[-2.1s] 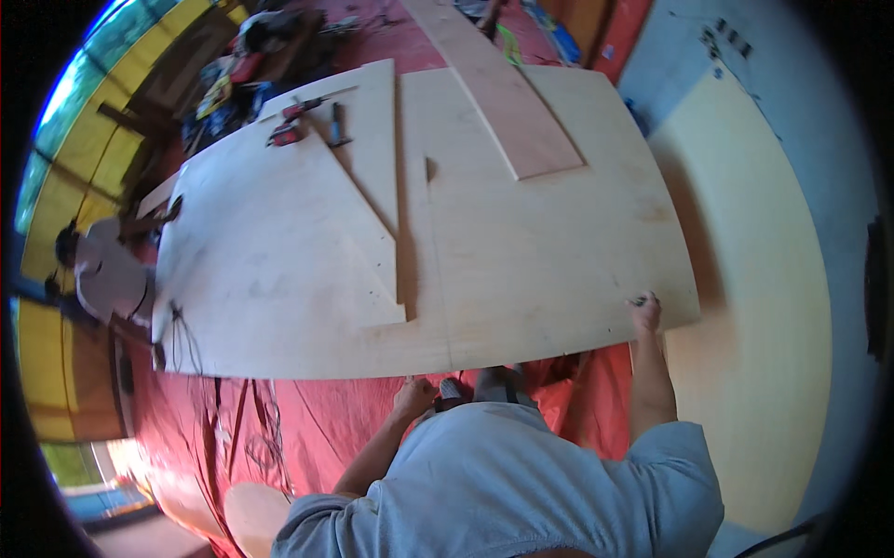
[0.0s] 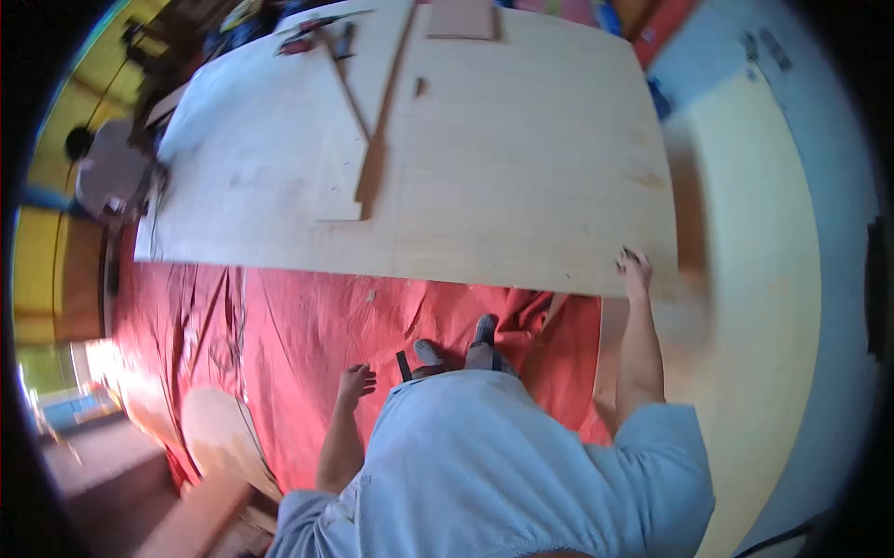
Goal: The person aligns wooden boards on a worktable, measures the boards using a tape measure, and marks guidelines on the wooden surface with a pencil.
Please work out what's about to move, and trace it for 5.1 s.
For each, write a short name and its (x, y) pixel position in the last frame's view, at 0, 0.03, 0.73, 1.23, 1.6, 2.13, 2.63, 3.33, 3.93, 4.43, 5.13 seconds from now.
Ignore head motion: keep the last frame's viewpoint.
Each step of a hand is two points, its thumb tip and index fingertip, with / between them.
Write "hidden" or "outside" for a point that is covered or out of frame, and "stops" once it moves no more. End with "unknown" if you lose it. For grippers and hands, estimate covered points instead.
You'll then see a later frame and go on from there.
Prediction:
yellow and black tape measure: hidden hidden hidden (355, 269) (302, 172) (305, 152) stops
left hand: (364, 363)/(367, 364) (369, 369)/(371, 371) (427, 385)/(419, 380) (346, 258)/(350, 260) (305, 172)/(306, 172) (307, 156)/(307, 156) (328, 213)/(316, 209) (323, 215)/(313, 212) unknown
right hand: (618, 255)/(624, 246) (618, 255)/(624, 245) (606, 226)/(619, 220) (431, 294)/(432, 269) (506, 286)/(514, 274) (487, 296)/(498, 287) (562, 239)/(581, 235) (565, 238)/(582, 237) (567, 234)/(586, 232) (542, 219)/(548, 219) (463, 76)/(470, 80)

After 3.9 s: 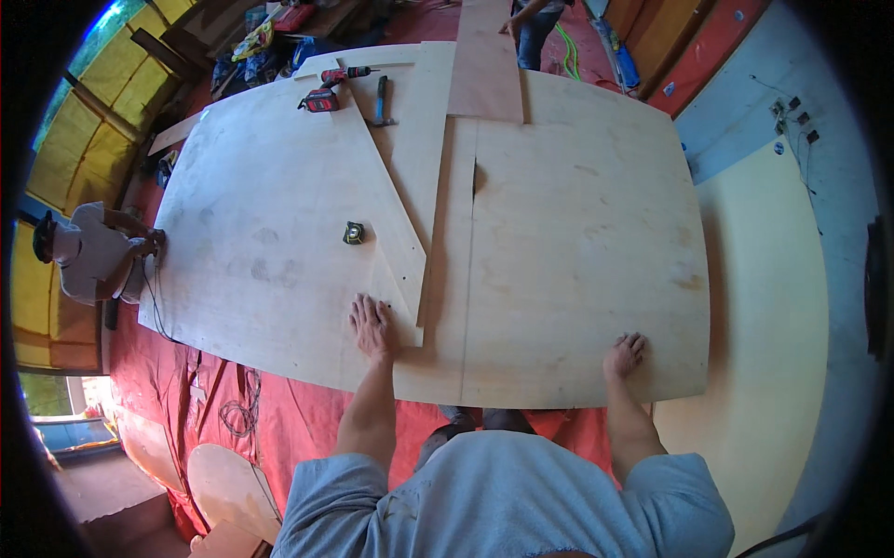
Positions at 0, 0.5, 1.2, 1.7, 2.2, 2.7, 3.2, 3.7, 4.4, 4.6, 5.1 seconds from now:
wide reddish plywood board: (486, 59) (486, 59) (486, 59) (483, 101) (479, 115) (476, 116) (477, 120) (476, 151) (479, 149) (478, 142) (492, 171)
right hand: (623, 337)/(639, 333) (604, 324)/(608, 322) (530, 152)/(535, 156) (514, 143)/(525, 142) (517, 163)/(528, 161) (518, 175)/(529, 172) (521, 197)/(532, 192) (521, 223)/(533, 217) (520, 251)/(532, 244) (517, 262)/(529, 254) (514, 284)/(526, 274)

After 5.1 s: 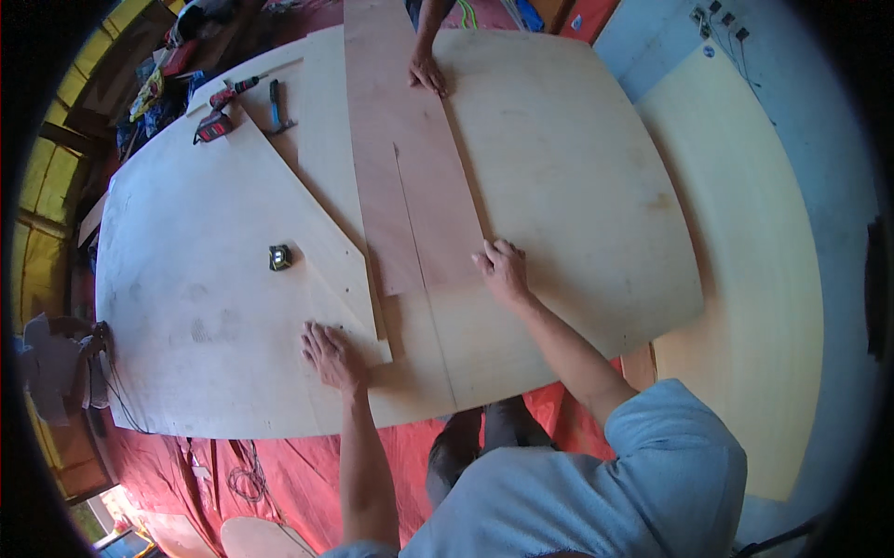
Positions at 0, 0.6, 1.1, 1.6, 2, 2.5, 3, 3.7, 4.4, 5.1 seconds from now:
wide reddish plywood board: (416, 128) (431, 160) (439, 190) (443, 228) (450, 261) (447, 225) (450, 227) (442, 244) (463, 292) (475, 340)
narrow reddish plywood strip: (376, 160) (384, 192) (388, 220) (387, 263) (396, 299) (393, 273) (398, 285) (390, 309) (412, 340) (425, 379)
left hand: (331, 329)/(316, 321) (334, 324)/(318, 316) (362, 323)/(341, 307) (434, 341)/(414, 315) (444, 385)/(426, 361) (444, 422)/(428, 409) (419, 383)/(430, 393) (422, 398)/(434, 400) (429, 425)/(443, 431) (430, 424)/(436, 419)
right hand: (477, 257)/(487, 243) (478, 245)/(490, 231) (484, 259)/(496, 245) (494, 297)/(507, 281) (506, 341)/(518, 324) (508, 369)/(520, 349) (504, 352)/(516, 330) (508, 365)/(521, 342) (520, 393)/(527, 375) (513, 420)/(531, 386)

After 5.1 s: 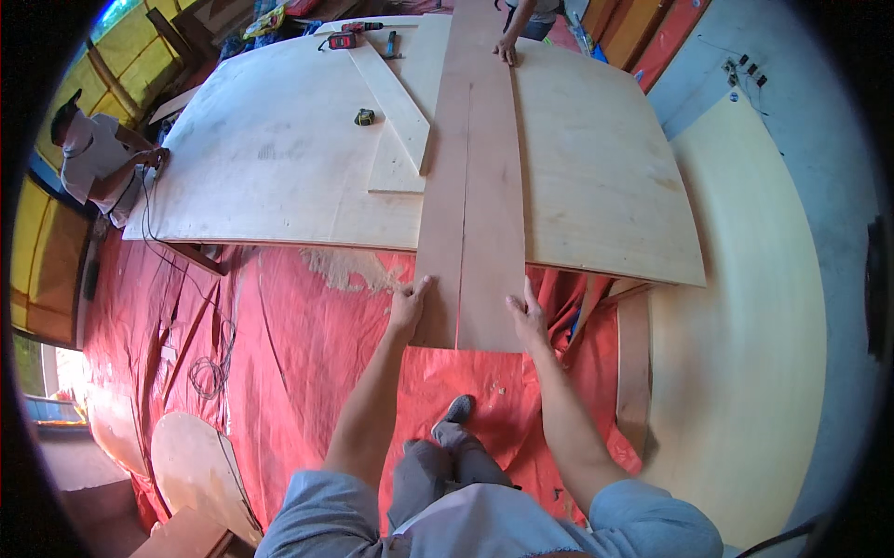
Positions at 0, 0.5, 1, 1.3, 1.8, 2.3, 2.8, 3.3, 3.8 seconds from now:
wide reddish plywood board: (493, 165) (485, 188) (492, 225) (491, 244) (493, 265) (489, 310) (485, 372) (481, 439) (479, 463)
narrow reddish plywood strip: (448, 170) (437, 194) (440, 229) (439, 247) (438, 265) (433, 313) (429, 375) (426, 444) (423, 466)
left hand: (428, 276)/(433, 285) (422, 332)/(427, 337) (418, 380)/(426, 382) (418, 387)/(426, 388) (425, 400)/(428, 396) (421, 451)/(424, 447) (418, 496)/(422, 491) (416, 541)/(421, 536) (416, 548)/(421, 542)
right hand: (507, 296)/(529, 278) (506, 350)/(526, 324) (502, 398)/(525, 370) (502, 405)/(523, 376) (499, 409)/(523, 378) (494, 457)/(520, 427) (489, 501)/(515, 471) (482, 543)/(508, 517) (481, 551)/(507, 526)

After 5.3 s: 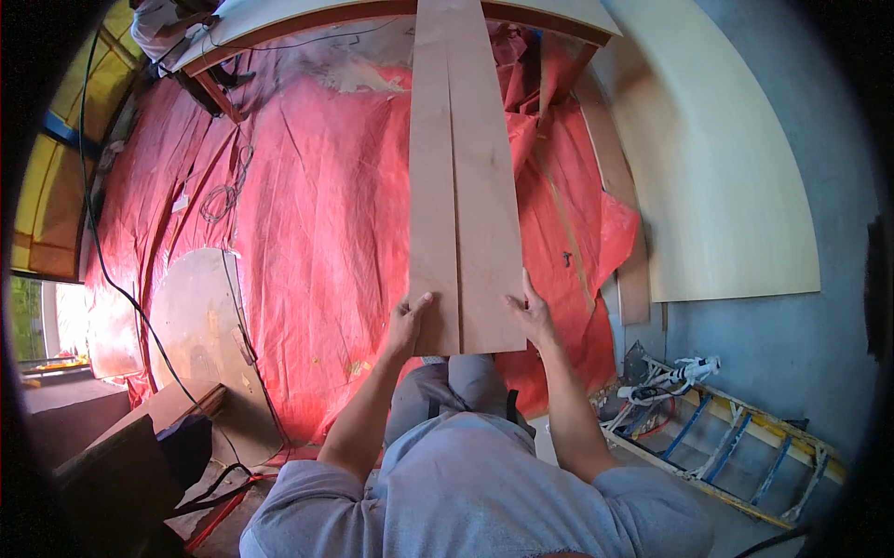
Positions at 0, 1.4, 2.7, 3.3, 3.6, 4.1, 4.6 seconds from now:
wide reddish plywood board: (482, 160) (488, 255) (536, 267) (581, 203) (572, 138) (557, 93) (534, 58)
narrow reddish plywood strip: (432, 165) (434, 276) (414, 361) (437, 316) (439, 274) (426, 202) (417, 111)
left hand: (428, 295)/(433, 296) (429, 399)/(432, 393) (411, 526)/(418, 522) (427, 508)/(427, 508) (432, 441)/(435, 442) (409, 345)/(398, 347) (405, 180)/(404, 198)
right hand: (504, 298)/(526, 269) (505, 398)/(530, 364) (542, 403)/(563, 376) (584, 310)/(602, 283) (596, 229)/(609, 212) (570, 149)/(580, 149) (571, 149)/(573, 157)

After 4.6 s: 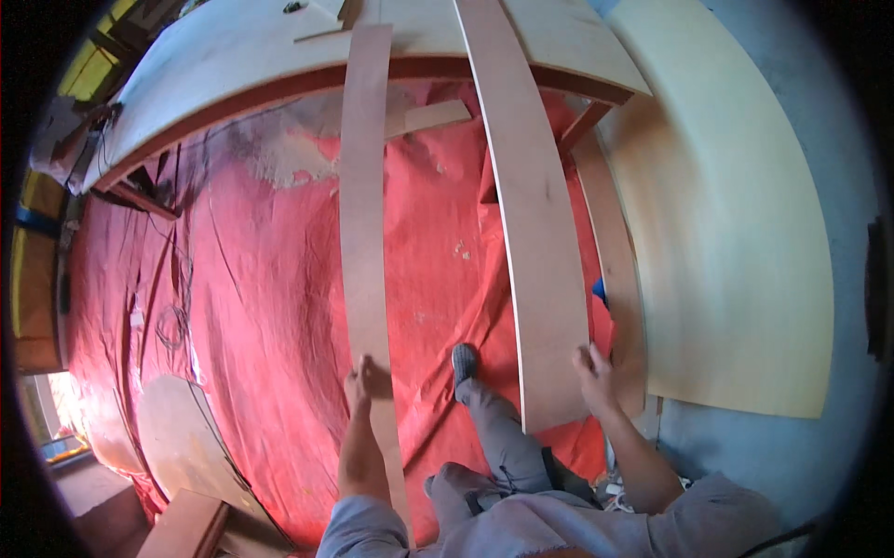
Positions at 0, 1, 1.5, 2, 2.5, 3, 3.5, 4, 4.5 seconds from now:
yellow and black tape measure: (292, 7) (292, 7) (296, 18) (256, 6) (245, 31) (270, 9) (274, 2) (274, 5) (258, 14)
wide reddish plywood board: (532, 195) outside stops
narrow reddish plywood strip: (363, 258) (262, 178) (242, 101) (217, 46) stops
left hand: (363, 360)/(365, 375) (270, 299)/(282, 319) (238, 167)/(238, 176) (274, 40)/(281, 43) (261, 65)/(269, 68) (238, 57)/(242, 61) (240, 52)/(241, 53) (247, 49)/(241, 52) (249, 49)/(241, 51)
right hand: (576, 352)/(577, 350) (404, 64)/(406, 60) (293, 37)/(304, 27) (275, 42)/(261, 32) (259, 55)/(265, 58) (285, 25)/(292, 29) (287, 22)/(302, 26) (289, 24)/(301, 29) (268, 32)/(276, 36)

